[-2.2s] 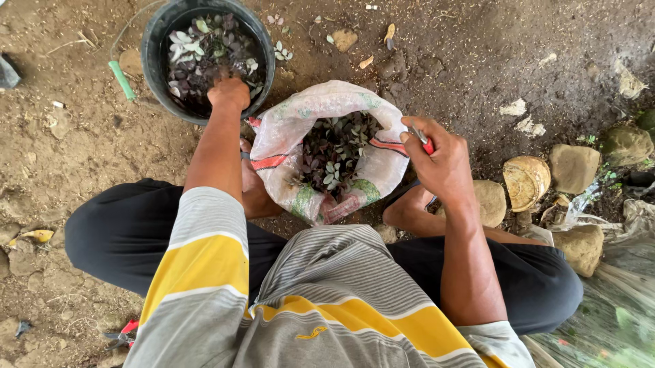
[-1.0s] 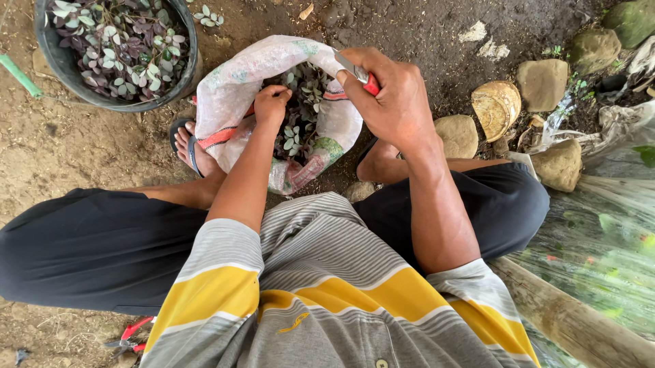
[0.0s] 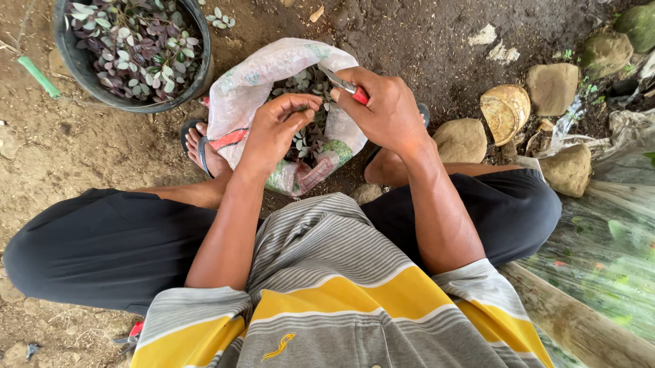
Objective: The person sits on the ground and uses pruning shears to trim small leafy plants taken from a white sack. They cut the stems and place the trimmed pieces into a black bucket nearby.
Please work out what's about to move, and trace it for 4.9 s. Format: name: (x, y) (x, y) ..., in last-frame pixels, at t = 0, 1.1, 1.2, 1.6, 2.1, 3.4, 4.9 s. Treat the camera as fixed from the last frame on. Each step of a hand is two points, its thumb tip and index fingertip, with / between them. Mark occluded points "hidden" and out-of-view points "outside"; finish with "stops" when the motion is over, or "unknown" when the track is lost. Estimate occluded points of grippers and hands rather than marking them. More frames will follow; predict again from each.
red utility knife: (352, 90) (362, 93) (388, 84) (377, 102) (369, 95) (406, 73) (391, 72)
small leafy sprig: (307, 118) (312, 140) (313, 136) (317, 119) (308, 123) (282, 120) (299, 88)
left hand: (310, 112)/(315, 106) (315, 118)/(322, 120) (313, 117)/(323, 120) (332, 125)/(328, 104) (328, 120)/(319, 98) (284, 83)/(282, 82) (274, 68)/(280, 54)
right hand: (337, 94)/(341, 74) (352, 89)/(344, 70) (360, 83)/(354, 69) (342, 110)/(340, 105) (350, 93)/(346, 78) (377, 68)/(378, 54) (358, 80)/(356, 73)

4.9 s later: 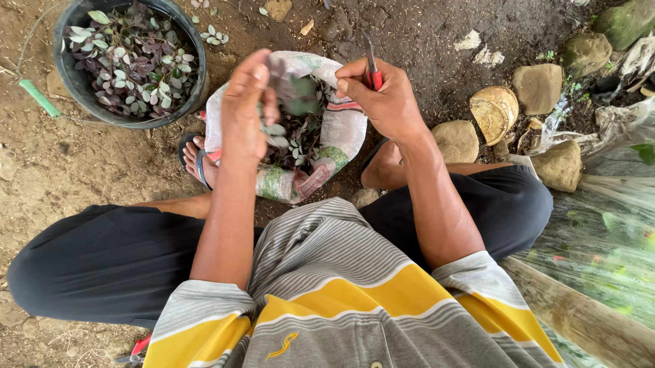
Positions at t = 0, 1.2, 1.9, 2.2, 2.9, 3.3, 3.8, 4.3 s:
red utility knife: (375, 74) (358, 79) (343, 90) (344, 90) (334, 109) (331, 112) (340, 90) (329, 89)
left hand: (262, 74)/(267, 61) (274, 155)/(260, 152) (279, 125)/(260, 111) (283, 142)/(269, 132) (283, 122)/(287, 128) (277, 119)/(280, 121) (282, 129)/(284, 123) (287, 134)/(285, 123)
right hand: (343, 82)/(341, 76) (332, 86)/(332, 79) (320, 98)/(324, 88) (323, 99)/(325, 87) (333, 115)/(337, 111) (328, 136)/(332, 126) (321, 102)/(322, 93) (316, 97)/(315, 92)

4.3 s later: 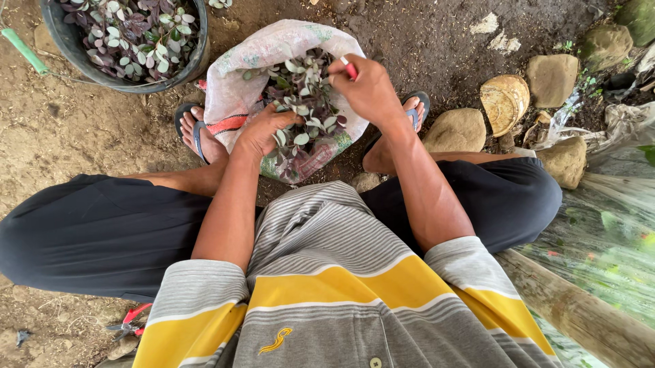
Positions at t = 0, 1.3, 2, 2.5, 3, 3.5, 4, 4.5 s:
red utility knife: (348, 67) (323, 108) (355, 89) (357, 83) (336, 101) (375, 75) (364, 91) (367, 86)
bunch of purple-green leafy branches: (304, 102) (298, 93) (292, 79) stops
small leafy sprig: hidden hidden (313, 122) (313, 120) (317, 126) (312, 139) (321, 130) (306, 126)
left hand: (299, 113)/(296, 101) (306, 120)/(292, 100) (327, 108)/(326, 101) (312, 100)/(315, 92) (315, 99)/(320, 95) (313, 108)/(319, 109) (330, 116)/(326, 102) (325, 107)/(319, 97)
right hand: (333, 76)/(332, 70) (320, 116)/(332, 112) (334, 107)/(335, 104) (338, 82)/(341, 76) (335, 108)/(324, 79) (353, 77)/(351, 62) (336, 100)/(333, 100) (343, 86)/(337, 77)

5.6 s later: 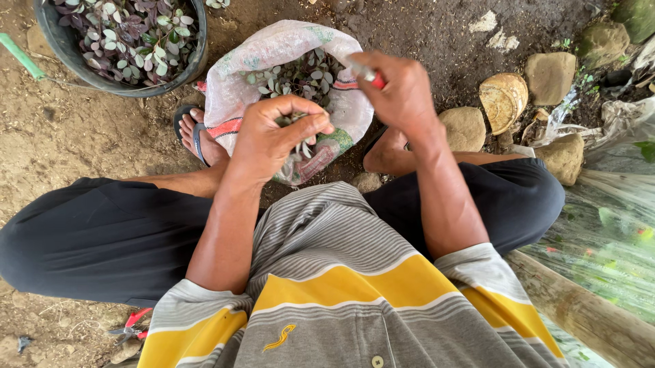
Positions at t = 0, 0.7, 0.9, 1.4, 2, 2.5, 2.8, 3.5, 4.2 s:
red utility knife: (370, 76) (369, 75) (366, 70) (351, 69) (341, 82) (336, 89) (335, 86) (331, 94) (379, 67)
small leafy sprig: hidden hidden (277, 99) (306, 102) (300, 109) (299, 115) (300, 112) (306, 120) (295, 125)
left hand: (322, 116)/(325, 114) (280, 109)/(266, 98) (279, 102)/(271, 100) (299, 109)/(291, 110) (310, 99)/(300, 92) (305, 91)/(301, 85) (303, 92)/(300, 86) (310, 100)/(314, 93) (298, 105)/(305, 104)
right hand: (360, 71)/(353, 56) (350, 71)/(348, 55) (355, 71)/(349, 55) (324, 79)/(327, 79) (318, 92)/(315, 92) (309, 100)/(310, 102) (324, 92)/(321, 67) (331, 95)/(316, 66) (352, 73)/(348, 57)

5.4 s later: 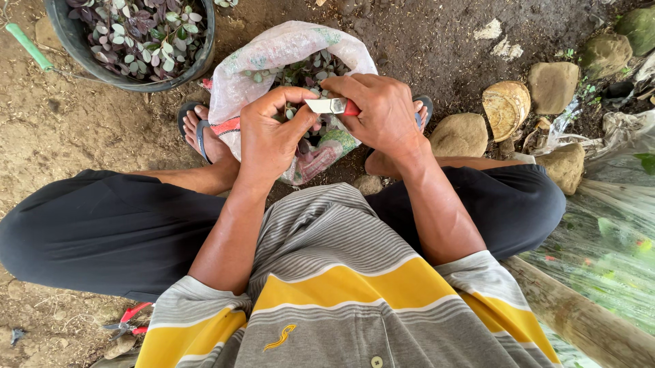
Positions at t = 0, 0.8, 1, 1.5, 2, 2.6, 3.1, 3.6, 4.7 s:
red utility knife: (341, 106) (392, 69) (386, 73) (392, 67) (384, 64) (353, 86) (346, 92) (386, 81) (349, 98)
small leafy sprig: (307, 127) (264, 114) (247, 112) hidden hidden hidden hidden hidden hidden
small leafy sprig: hidden hidden hidden (326, 105) (330, 108) (320, 113) (328, 117) (331, 120) (324, 126)
left hand: (315, 106)/(317, 98) (281, 99)/(279, 96) (254, 78)/(247, 79) (331, 105)/(329, 96) (342, 106)/(334, 106) (329, 91)/(329, 91) (332, 96)/(332, 96) (334, 101)/(337, 104) (330, 101)/(336, 97)
right hand: (339, 108)/(328, 83) (368, 65)/(363, 57) (361, 69)/(357, 62) (367, 63)/(364, 53) (364, 63)/(363, 50) (350, 88)/(341, 67) (353, 98)/(336, 75) (350, 93)/(344, 78) (337, 101)/(333, 79)

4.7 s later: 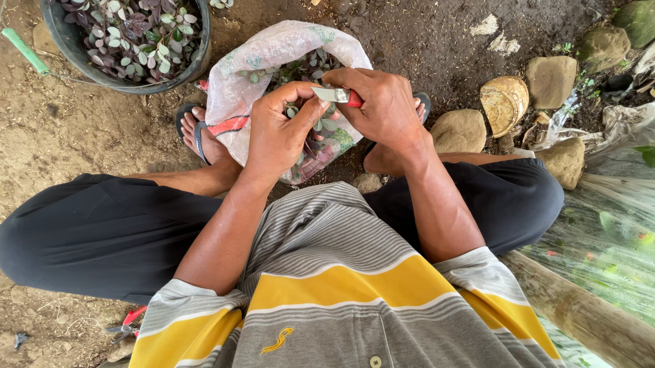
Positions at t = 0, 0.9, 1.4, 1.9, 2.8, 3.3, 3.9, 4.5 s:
red utility knife: (344, 96) (370, 73) (338, 84) (363, 69) (348, 89) (359, 79) (385, 75) (374, 74)
small leafy sprig: hidden (259, 82) (302, 86) (310, 88) (314, 115) (312, 122) (324, 109) (319, 110)
left hand: (324, 100)/(331, 96) (254, 88)/(249, 77) (289, 91)/(285, 93) (319, 72)/(312, 61) (327, 85)/(329, 81) (329, 93)/(331, 96) (337, 89)/(331, 80) (335, 88)/(329, 75)
right hand: (333, 100)/(328, 77) (354, 71)/(346, 57) (329, 90)/(324, 69) (333, 74)/(333, 73) (342, 88)/(335, 62) (345, 74)/(341, 56) (353, 78)/(351, 80) (352, 70)/(355, 54)

